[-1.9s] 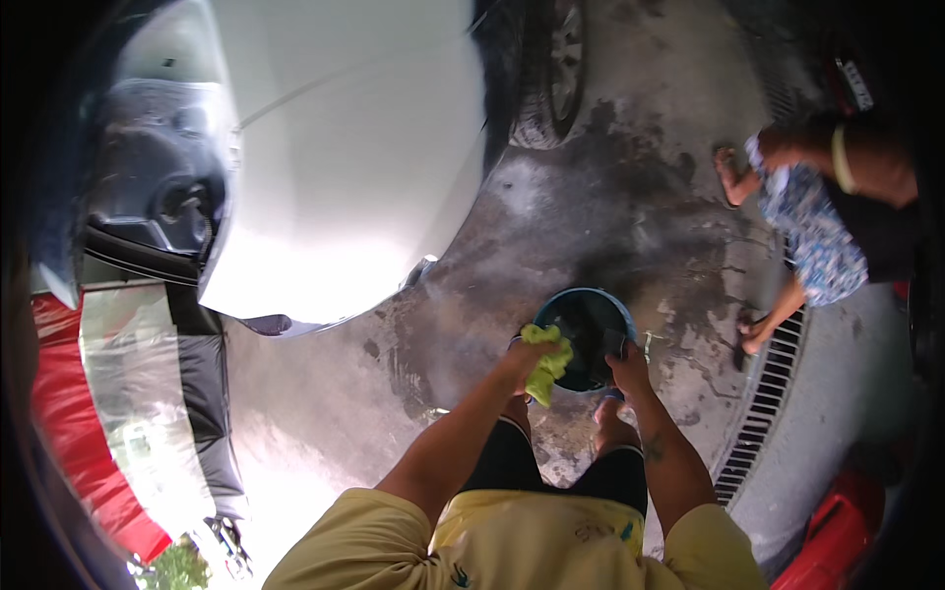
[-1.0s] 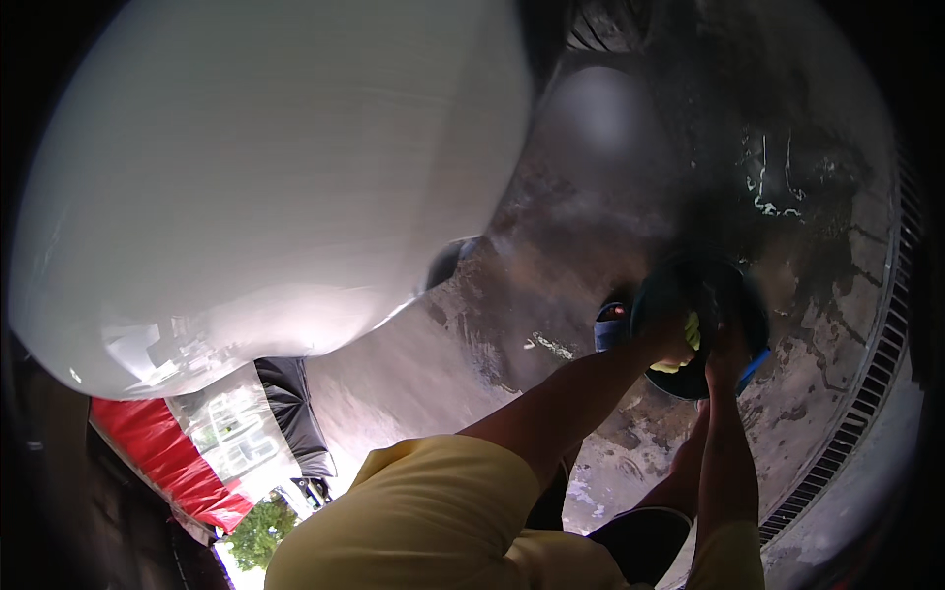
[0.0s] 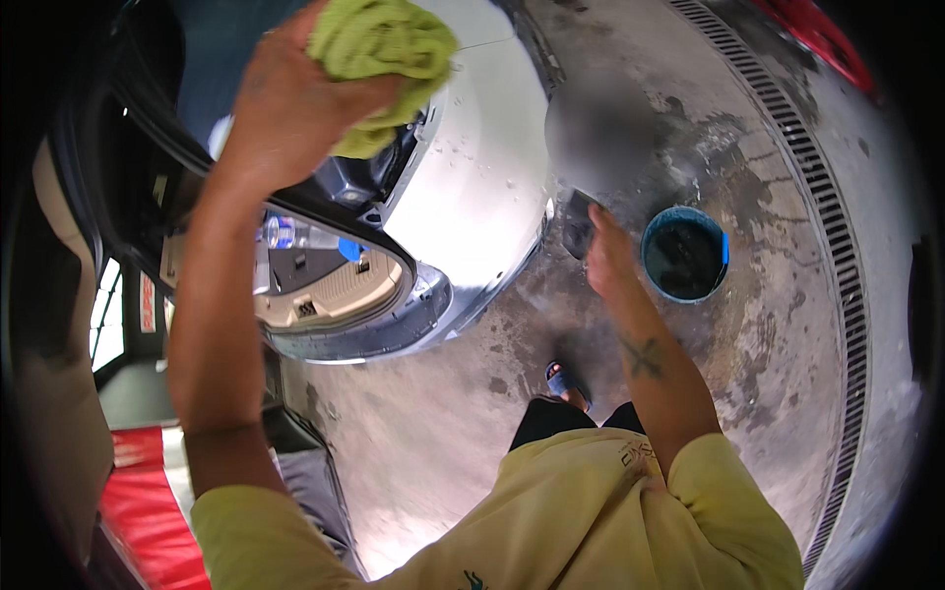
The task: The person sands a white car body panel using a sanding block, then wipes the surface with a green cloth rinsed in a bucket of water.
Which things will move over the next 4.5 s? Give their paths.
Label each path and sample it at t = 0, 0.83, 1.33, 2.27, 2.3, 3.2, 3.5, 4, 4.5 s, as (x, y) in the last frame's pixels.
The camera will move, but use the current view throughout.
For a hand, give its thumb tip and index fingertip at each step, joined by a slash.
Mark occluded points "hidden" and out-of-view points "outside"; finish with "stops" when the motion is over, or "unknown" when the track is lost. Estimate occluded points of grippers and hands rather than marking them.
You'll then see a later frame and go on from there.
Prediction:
green microfiber cloth: (384, 62) (239, 87) (215, 130) (210, 141) (207, 144) (202, 135) (217, 148) (235, 98) (199, 171)
flat dark sanding pad: (580, 224) (501, 152) (498, 136) (484, 88) (480, 85) (515, 46) (519, 77) (537, 79) (534, 123)
left hand: (406, 89)/(400, 31) (237, 104)/(228, 63) (222, 155)/(199, 110) (218, 180)/(186, 128) (218, 181)/(186, 130) (217, 163)/(189, 114) (240, 178)/(209, 129) (289, 142)/(259, 90) (206, 183)/(190, 150)
right hand: (594, 204)/(584, 198) (465, 173)/(501, 133) (464, 172)/(482, 113) (458, 97)/(491, 71) (433, 124)/(474, 78) (491, 57)/(518, 45) (497, 94)/(516, 77) (525, 87)/(539, 77) (514, 143)/(533, 118)

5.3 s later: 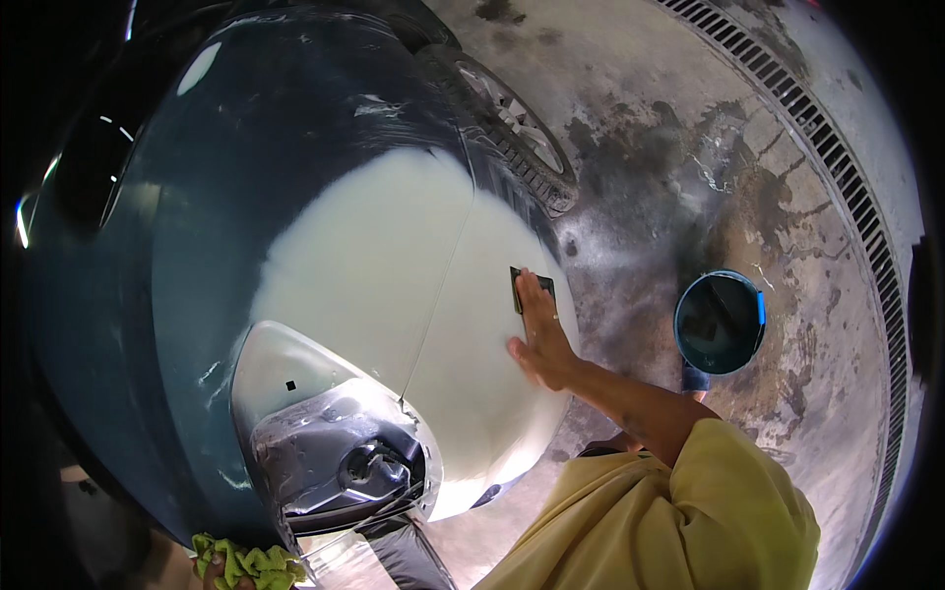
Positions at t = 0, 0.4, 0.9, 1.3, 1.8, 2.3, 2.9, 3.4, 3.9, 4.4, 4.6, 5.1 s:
green microfiber cloth: (247, 563) (250, 559) (258, 533) (266, 520) (259, 521) (255, 516) (237, 541) (231, 490) (188, 508) (178, 537) stops
flat dark sanding pad: (532, 292) (497, 224) (479, 138) (468, 156) (497, 387) (520, 431) (617, 445) (550, 363) (498, 319) (528, 256) (526, 255) (514, 238)
left hand: (261, 566)/(222, 552) (269, 571)/(226, 555) (302, 566)/(259, 549) (309, 535)/(261, 528) (290, 526)/(248, 527) (278, 515)/(234, 522) (257, 527)/(222, 558) (249, 487)/(207, 492) (211, 505)/(182, 512) (211, 541)/(172, 533) (220, 542)/(182, 534) (224, 547)/(184, 539)
right hand: (509, 315)/(522, 265) (474, 269)/(490, 212) (458, 180)/(478, 142) (444, 178)/(471, 140) (473, 433)/(482, 374) (513, 442)/(517, 423) (628, 451)/(636, 423) (552, 365)/(543, 336) (464, 351)/(484, 287) (494, 282)/(516, 236) (495, 289)/(514, 235) (480, 278)/(502, 219)

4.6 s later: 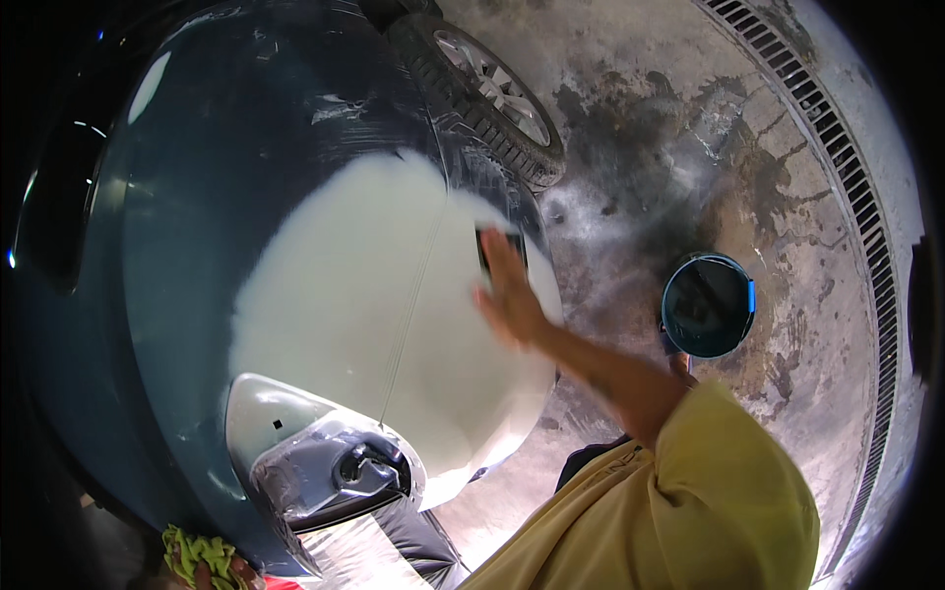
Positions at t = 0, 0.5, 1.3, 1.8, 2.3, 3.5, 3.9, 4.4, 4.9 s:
green microfiber cloth: (201, 558) (198, 557) (198, 552) (195, 556) (190, 544) (180, 554) (144, 522) (163, 545) (200, 549)
flat dark sanding pad: (501, 254) (488, 237) (499, 224) (466, 172) (506, 213) (532, 337) (538, 383) (536, 274) (501, 256)
left hand: (237, 556)/(204, 556) (242, 559)/(207, 559) (229, 557)/(193, 557) (225, 560)/(184, 557) (221, 548)/(185, 545) (181, 540)/(154, 538) (162, 516)/(134, 502) (179, 538)/(142, 527) (215, 536)/(179, 538)
right hand: (469, 291)/(488, 232) (453, 281)/(474, 217) (466, 265)/(490, 204) (429, 240)/(458, 174) (480, 247)/(502, 198) (502, 374)/(520, 324) (503, 404)/(528, 354) (509, 309)/(527, 259) (502, 292)/(510, 245)

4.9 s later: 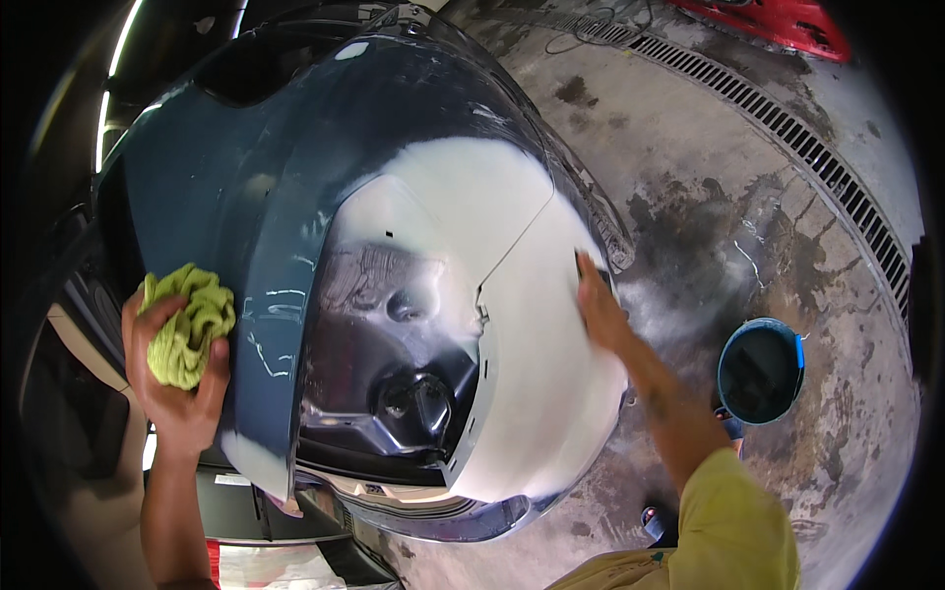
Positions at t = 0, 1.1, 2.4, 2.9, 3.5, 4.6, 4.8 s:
green microfiber cloth: (187, 322) (188, 282) (767, 374) stops
flat dark sanding pad: (583, 267) (640, 432) (720, 394) (744, 373) (748, 382) hidden hidden
thick black sanding block: hidden hidden hidden (765, 393) (785, 379) (754, 407) (777, 379)
left hand: (216, 328)/(184, 285) (203, 301)/(181, 272) (733, 392)/(731, 395) (754, 377)/(742, 371) (743, 382)/(749, 383) (754, 408)/(756, 396) (762, 385)/(754, 372)
right hand: (582, 296)/(591, 262) (666, 434)/(657, 425) (736, 386)/(740, 371) (757, 382)/(758, 377) (776, 379)/(776, 366) (756, 425)/(754, 385) (772, 391)/(779, 362)

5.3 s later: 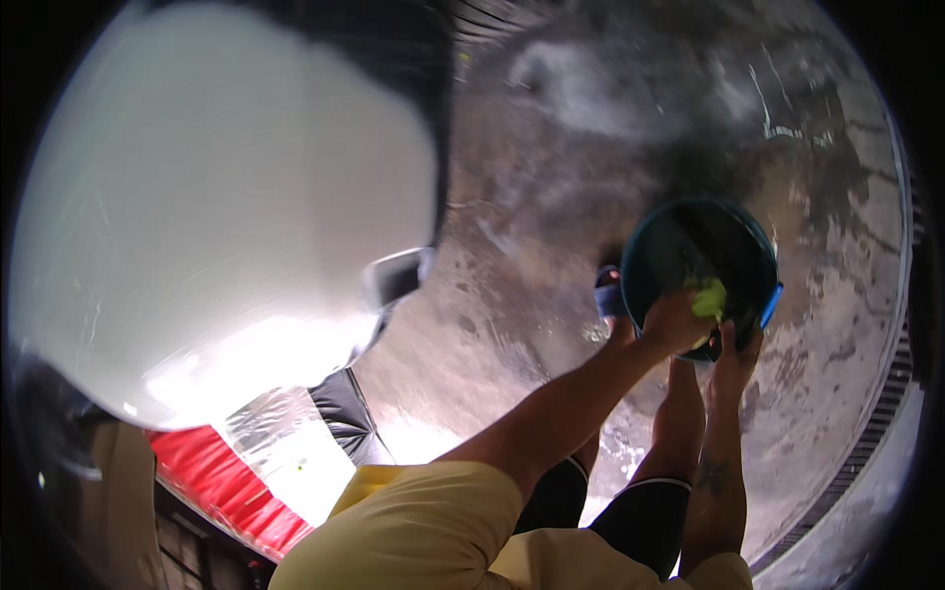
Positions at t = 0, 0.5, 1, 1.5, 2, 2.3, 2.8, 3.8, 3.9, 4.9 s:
green microfiber cloth: (707, 299) (484, 365) hidden hidden hidden hidden hidden hidden hidden hidden
thick black sanding block: (725, 339) (511, 362) (358, 278) (292, 219) (275, 135) (280, 208) outside (232, 112) outside (81, 295)
left hand: (710, 322)/(698, 295) (479, 309)/(541, 279) unknown
right hand: (725, 319)/(741, 305) (494, 378)/(557, 295) (328, 271)/(370, 230) (265, 235)/(300, 188) (271, 185)/(291, 128) (267, 205)/(283, 152) (275, 37)/outside (219, 88)/(247, 31) (228, 31)/outside (77, 283)/(62, 227)

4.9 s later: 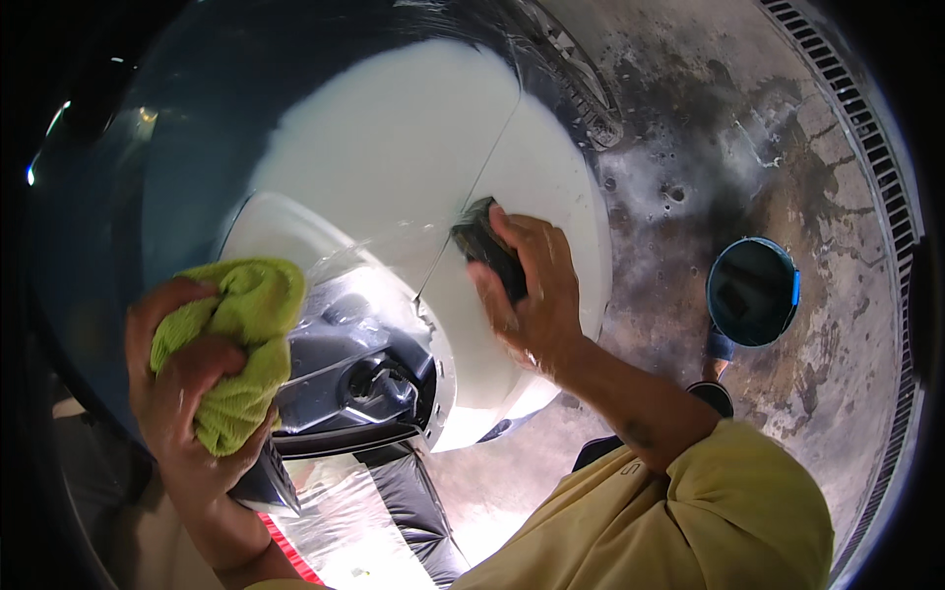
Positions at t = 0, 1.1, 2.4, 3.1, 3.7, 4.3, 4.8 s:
green microfiber cloth: (232, 347) (254, 366) (155, 287) (161, 294) (156, 289) (154, 305) (153, 301)
thick black sanding block: (489, 249) (474, 393) (399, 217) (419, 233) (397, 207) (411, 229) (463, 36)
left hand: (265, 387)/(227, 358) (261, 348)/(226, 321) (178, 285)/(123, 270) (193, 291)/(132, 271) (172, 288)/(126, 273) (181, 299)/(127, 281) (178, 303)/(128, 284)
right hand: (488, 238)/(502, 187) (473, 378)/(475, 359) (400, 226)/(358, 175) (425, 242)/(380, 199) (436, 242)/(362, 247) (424, 240)/(382, 190) (435, 60)/(450, 32)

